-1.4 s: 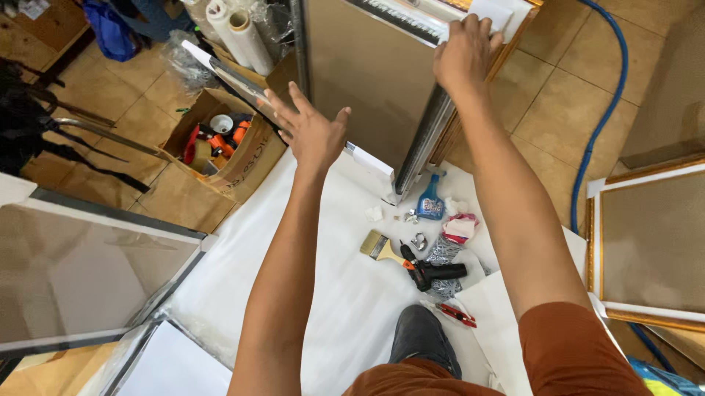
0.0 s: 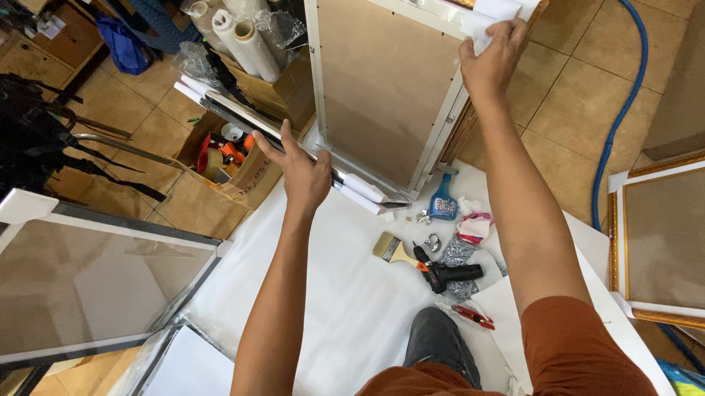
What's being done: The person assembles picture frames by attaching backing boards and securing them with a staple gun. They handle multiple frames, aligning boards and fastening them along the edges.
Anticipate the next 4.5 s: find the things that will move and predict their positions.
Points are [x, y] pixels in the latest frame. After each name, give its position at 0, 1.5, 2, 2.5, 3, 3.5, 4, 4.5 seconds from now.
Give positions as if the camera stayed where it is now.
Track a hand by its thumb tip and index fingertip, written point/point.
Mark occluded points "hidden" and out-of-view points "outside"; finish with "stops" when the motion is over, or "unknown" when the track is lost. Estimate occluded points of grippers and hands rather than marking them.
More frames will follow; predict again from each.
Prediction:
black-edged picture frame: [281, 148] [227, 219] [237, 202] [238, 199] [234, 208] [234, 208] [275, 222] [291, 201]
silver picture frame: [295, 141] [237, 212] [242, 192] [242, 190] [239, 200] [238, 196] [275, 208] [286, 184]
white picture frame with dark trim: [383, 93] [304, 188] [299, 179] [299, 178] [295, 182] [296, 180] [314, 214] [322, 187]
left hand: [321, 152]/[282, 120] [278, 242]/[242, 210] [291, 216]/[265, 183] [289, 218]/[272, 183] [286, 225]/[268, 191] [286, 226]/[269, 192] [298, 222]/[280, 188] [310, 194]/[283, 164]
right hand: [468, 43]/[493, 28] [327, 272]/[329, 255] [341, 252]/[343, 232] [341, 251]/[343, 231] [336, 260]/[338, 240] [336, 259]/[338, 239] [355, 252]/[353, 229] [389, 168]/[396, 155]

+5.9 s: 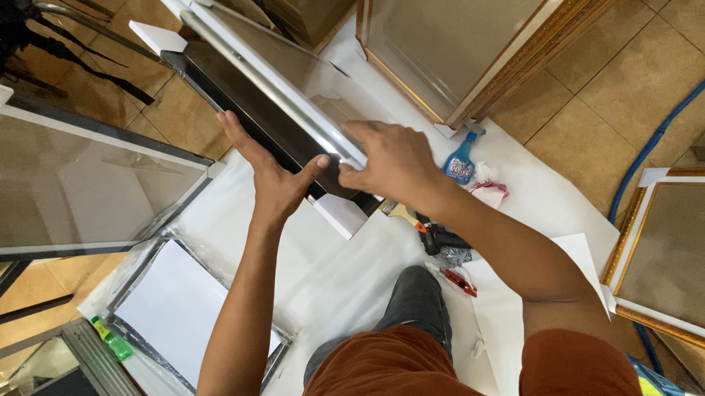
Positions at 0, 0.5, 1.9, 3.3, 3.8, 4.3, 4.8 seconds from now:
black-edged picture frame: [264, 137] [307, 126] [348, 82] [351, 52] stops
silver picture frame: [270, 93] [358, 80] [341, 14] outside outside stops
white picture frame with dark trim: [303, 82] [416, 39] [360, 10] outside stops
gold frame with white corners: [452, 49] [452, 49] outside outside stops
left hand: [330, 161]/[226, 113] [357, 118]/[256, 71] [415, 43]/outside [433, 24]/outside stops
right hand: [344, 170]/[343, 131] [431, 60]/[429, 31] outside outside outside outside outside

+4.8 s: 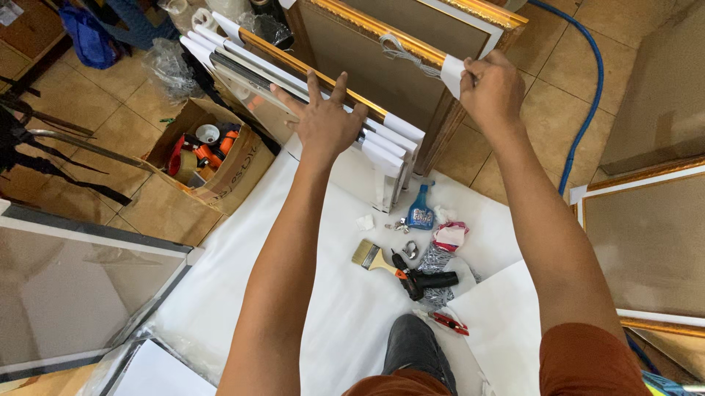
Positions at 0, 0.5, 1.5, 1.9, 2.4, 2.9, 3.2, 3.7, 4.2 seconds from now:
black-edged picture frame: [306, 134] [306, 131] [315, 113] [316, 109] [309, 120] [306, 122] [307, 117] [330, 103] [340, 90]
silver picture frame: [297, 92] [299, 88] [317, 64] [313, 59] [301, 69] [298, 77] [302, 68] [329, 29] [357, 3]
white picture frame with dark trim: [305, 87] [306, 81] [323, 56] [322, 52] [312, 65] [305, 71] [310, 62] [337, 21] outside
gold frame with white corners: [314, 77] [317, 69] [334, 49] [334, 47] [322, 59] [315, 65] [318, 56] [349, 17] outside
gold frame with white cord: [377, 72] [375, 68] [355, 47] [349, 43] [334, 57] [329, 61] [328, 51] [360, 13] outside
plastic-wrapped gold picture frame: [435, 24] [435, 24] [435, 24] [419, 38] [395, 53] [398, 59] [492, 76] [663, 182] [641, 258]
left hand: [364, 107]/[343, 76] [369, 101]/[348, 67] [378, 73]/[376, 44] [377, 70]/[379, 53] [368, 88]/[370, 70] [367, 92]/[367, 74] [371, 82]/[372, 70] [398, 42]/[399, 28] [422, 22]/outside
right hand: [465, 73]/[466, 64] [460, 78]/[461, 68] [448, 96]/[448, 95] [483, 40]/[504, 16] [435, 48]/[455, 20] [416, 45]/[424, 28] [526, 49]/[551, 26] [683, 229]/outside [680, 325]/[702, 322]

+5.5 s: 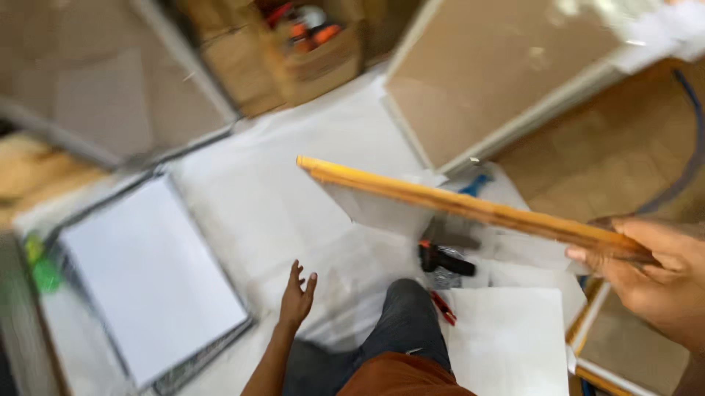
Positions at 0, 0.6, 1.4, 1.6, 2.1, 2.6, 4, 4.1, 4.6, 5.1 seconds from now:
plastic-wrapped gold picture frame: [463, 220] [323, 230] [347, 286] [342, 292] [329, 285] [310, 198] [304, 226] [302, 225] [298, 224] [315, 237]
left hand: [316, 274]/[296, 260] [263, 374]/[244, 365] [264, 394]/[247, 373] [243, 374]/[274, 339] [199, 344]/[261, 303] [187, 240]/[219, 205] [329, 316]/[326, 306] [329, 312]/[326, 306] [335, 308]/[338, 303] [336, 326]/[329, 316]
right hand: [577, 254]/[582, 248] [380, 249]/[391, 232] [390, 308]/[401, 281] [387, 311]/[401, 284] [398, 341]/[415, 327] [359, 231]/[353, 230] [363, 307]/[351, 290] [372, 310]/[364, 292] [440, 308]/[441, 302] [441, 311]/[447, 303]

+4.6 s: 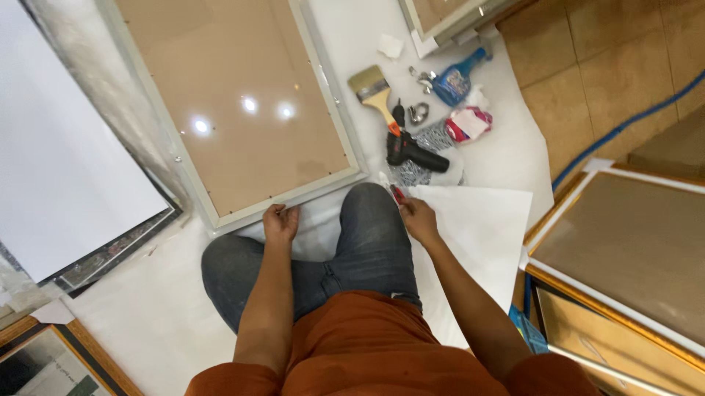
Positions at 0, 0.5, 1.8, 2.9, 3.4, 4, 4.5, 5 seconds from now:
plastic-wrapped gold picture frame: [231, 93] [256, 100] stops
red utility knife: [399, 196] [400, 200] [431, 228] [373, 200] [370, 198] [361, 198] [305, 162] [157, 39]
left hand: [281, 202]/[285, 197] [279, 222]/[272, 210] [226, 310]/[206, 298] [223, 226]/[198, 222] [229, 216]/[213, 223] [219, 214]/[170, 242] [211, 195]/[171, 242] [217, 196]/[175, 244]
right hand: [401, 208]/[403, 201] [401, 212]/[408, 204] [431, 234]/[426, 227] [370, 208]/[367, 220] [365, 205]/[363, 217] [357, 207]/[357, 213] [297, 177]/[302, 155] [163, 48]/[153, 24]

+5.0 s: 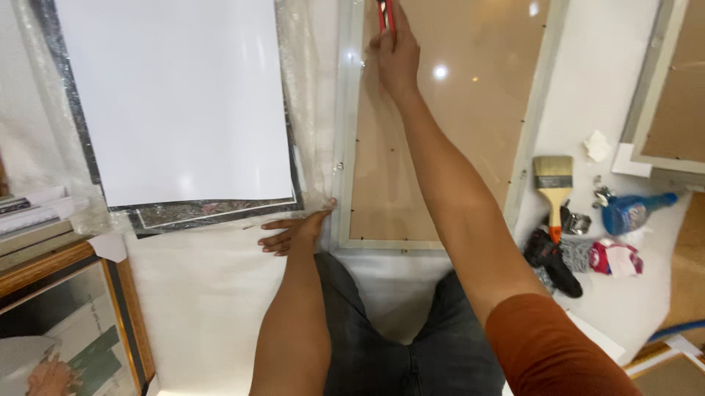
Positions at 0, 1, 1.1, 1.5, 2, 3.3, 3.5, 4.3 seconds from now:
red utility knife: [384, 15] [370, 1] [371, 2] hidden hidden [414, 271] [412, 270] [418, 263]
right hand: [390, 33]/[397, 1] [374, 9]/outside [373, 9]/outside [369, 8]/[368, 6] [399, 39]/[401, 41] [414, 281]/[417, 261] [414, 282]/[417, 261] [429, 270]/[417, 257]

